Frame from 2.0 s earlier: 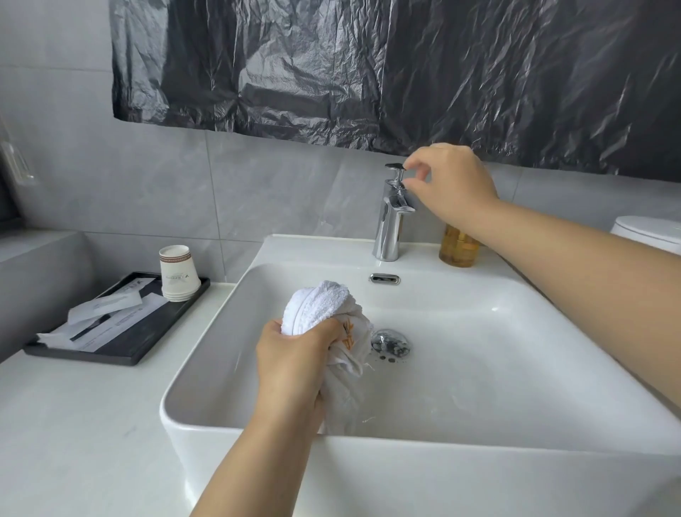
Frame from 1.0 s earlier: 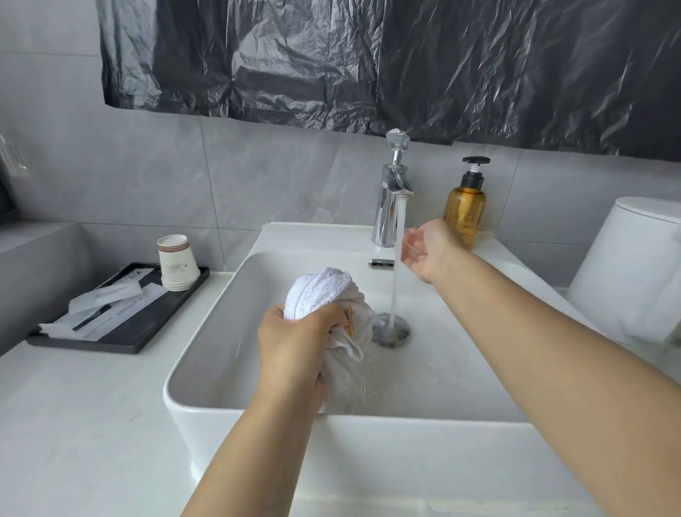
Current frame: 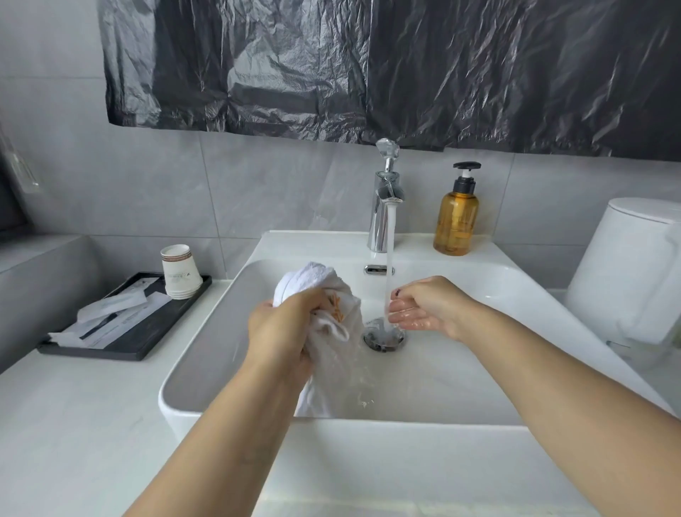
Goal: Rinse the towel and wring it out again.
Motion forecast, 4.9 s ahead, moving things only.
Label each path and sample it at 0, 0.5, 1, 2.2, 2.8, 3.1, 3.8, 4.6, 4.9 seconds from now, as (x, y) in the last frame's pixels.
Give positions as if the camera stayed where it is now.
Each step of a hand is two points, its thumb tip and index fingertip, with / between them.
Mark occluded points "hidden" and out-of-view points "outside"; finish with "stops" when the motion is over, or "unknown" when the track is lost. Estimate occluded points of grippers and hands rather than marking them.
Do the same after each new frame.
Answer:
white hotel towel with orange logo: (326, 330) (338, 291) (384, 295) (491, 314) (489, 339) (487, 339) (484, 340) (444, 292) (417, 327)
left hand: (329, 307)/(328, 305) (341, 256)/(329, 251) (382, 271)/(383, 257) (372, 380)/(351, 329) (391, 344)/(398, 312) (394, 281)/(400, 283) (379, 334)/(384, 341) (382, 349)/(387, 333) (375, 308)/(365, 310)
right hand: (399, 298)/(391, 299) (401, 329)/(405, 336) (380, 295)/(387, 245) (472, 291)/(483, 283) (485, 330)/(496, 325) unknown

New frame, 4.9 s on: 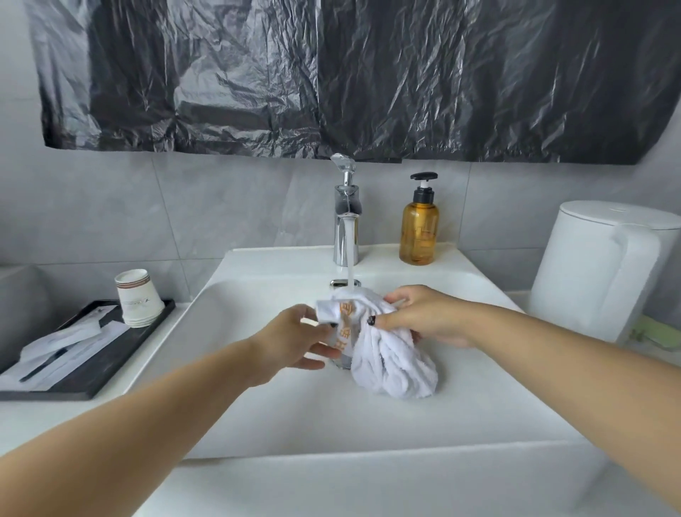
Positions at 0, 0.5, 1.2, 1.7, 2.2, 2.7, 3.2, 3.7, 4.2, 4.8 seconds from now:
white hotel towel with orange logo: (381, 343) (361, 347) (365, 356) (355, 348) (343, 309) (351, 297) (333, 295) (339, 284) (340, 243) (339, 335)
left hand: (337, 327)/(329, 329) (250, 311)/(255, 312) (383, 299)/(386, 325) (377, 298)/(383, 291) (319, 178)/(331, 204) (385, 200)/(383, 171) (259, 186)/(267, 199) (242, 148)/(239, 178) (231, 96)/(229, 77) (228, 268)/(213, 279)
right hand: (370, 325)/(374, 314) (409, 298)/(429, 300) (398, 283)/(388, 274) (389, 293)/(383, 305) (426, 229)/(458, 221) (369, 236)/(344, 251) (407, 210)/(388, 206) (461, 202)/(454, 197) (474, 157)/(474, 152) (471, 272)/(466, 246)

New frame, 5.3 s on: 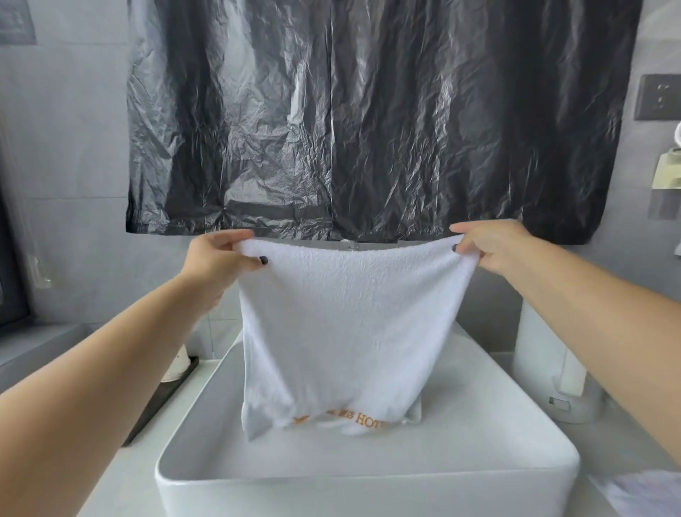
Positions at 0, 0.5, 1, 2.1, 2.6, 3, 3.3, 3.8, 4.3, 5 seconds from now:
white hotel towel with orange logo: (346, 330) (365, 323) (352, 289) (363, 406) (356, 409) (362, 422) (355, 409) (360, 395) (375, 380) (372, 392)
left hand: (267, 262)/(253, 234) (270, 216)/(253, 206) (253, 207)/(244, 214) (318, 458)/(328, 411) (290, 382)/(301, 381) (347, 458)/(346, 395) (344, 435)/(330, 387) (361, 373)/(351, 353) (354, 364)/(349, 370) (357, 382)/(345, 374)
right hand: (458, 258)/(447, 231) (486, 220)/(478, 217) (473, 202)/(471, 206) (429, 456)/(392, 413) (419, 382)/(421, 386) (381, 452)/(366, 398) (385, 412)/(364, 381) (375, 378)/(367, 371) (383, 347)/(381, 346) (327, 268)/(340, 257)

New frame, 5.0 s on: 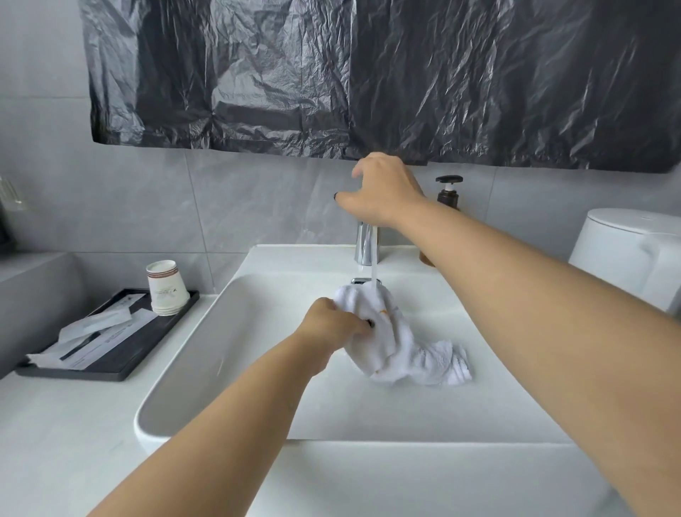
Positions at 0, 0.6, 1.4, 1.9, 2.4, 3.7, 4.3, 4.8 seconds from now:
white hotel towel with orange logo: (392, 341) (374, 345) (407, 331) (384, 397) (379, 359) (382, 360) (380, 372) (398, 376)
left hand: (376, 330)/(360, 318) (354, 324)/(362, 294) (291, 279)/(295, 294) (362, 370)/(340, 383) (360, 367)/(350, 373) (366, 309)/(397, 328) (377, 318)/(385, 336) (382, 310)/(366, 326)
right hand: (341, 192)/(358, 180) (377, 338)/(368, 315) (492, 200)/(474, 232) (408, 426)/(440, 403) (401, 364)/(400, 352) (388, 296)/(394, 318) (386, 325)/(387, 348) (413, 392)/(445, 408)

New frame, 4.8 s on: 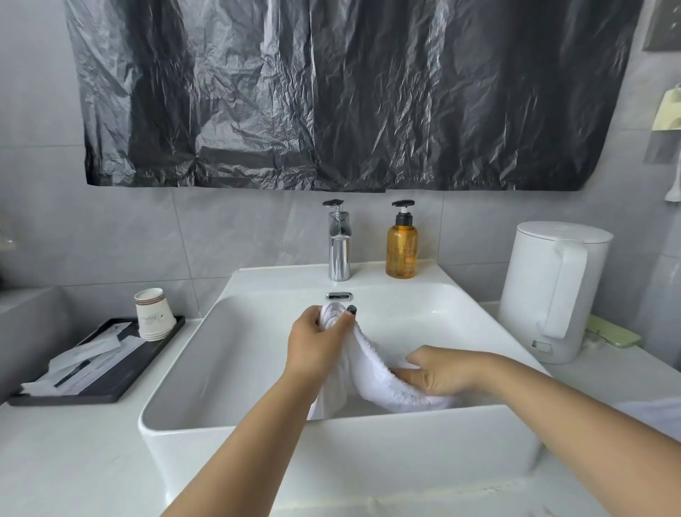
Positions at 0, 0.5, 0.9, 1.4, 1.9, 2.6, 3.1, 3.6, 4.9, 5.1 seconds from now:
white hotel towel with orange logo: (364, 368) (380, 359) (411, 314) (365, 373) (358, 357) (338, 361) (335, 364) (326, 373) (352, 370) (365, 373)
left hand: (348, 314)/(336, 329) (387, 326)/(365, 324) (334, 314)/(331, 331) (336, 332)/(331, 352) (338, 334)/(337, 361) (314, 298)/(348, 313) (310, 302)/(340, 316) (300, 308)/(333, 319) (355, 310)/(367, 341) (345, 315)/(331, 343)
right hand: (374, 377)/(405, 393) (376, 323)/(393, 322) (434, 228)/(442, 239) (368, 401)/(374, 405) (379, 384)/(382, 375) (332, 293)/(336, 320) (327, 300)/(327, 327) (319, 313)/(321, 336) (360, 314)/(359, 331) (398, 335)/(398, 338)

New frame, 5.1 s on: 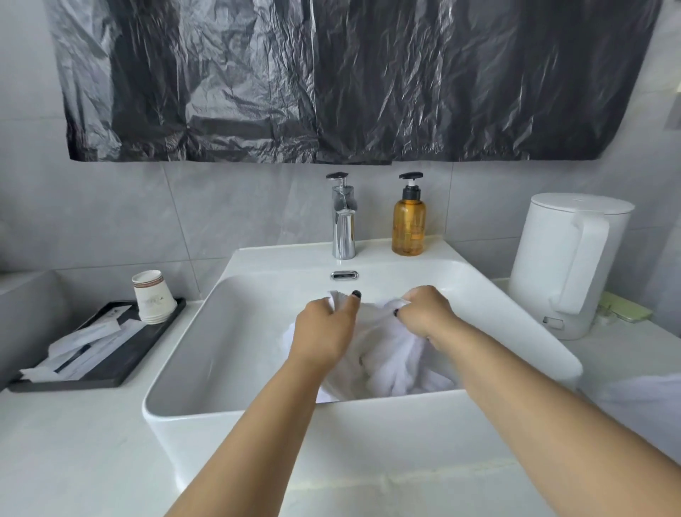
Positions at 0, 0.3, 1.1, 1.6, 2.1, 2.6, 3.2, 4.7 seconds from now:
white hotel towel with orange logo: (375, 352) (388, 343) (401, 329) (340, 349) (330, 347) (336, 353) (334, 354) (366, 343)
left hand: (353, 293)/(339, 322) (362, 296)/(354, 304) (338, 302)/(342, 307) (324, 298)/(340, 304) (320, 301)/(321, 295) (322, 308)/(337, 306) (317, 300)/(324, 305) (354, 289)/(380, 310)
right hand: (407, 313)/(408, 316) (418, 299)/(401, 263) (414, 275)/(404, 261) (332, 296)/(350, 316) (323, 300)/(331, 327) (337, 308)/(343, 333) (317, 304)/(338, 348) (377, 288)/(375, 305)

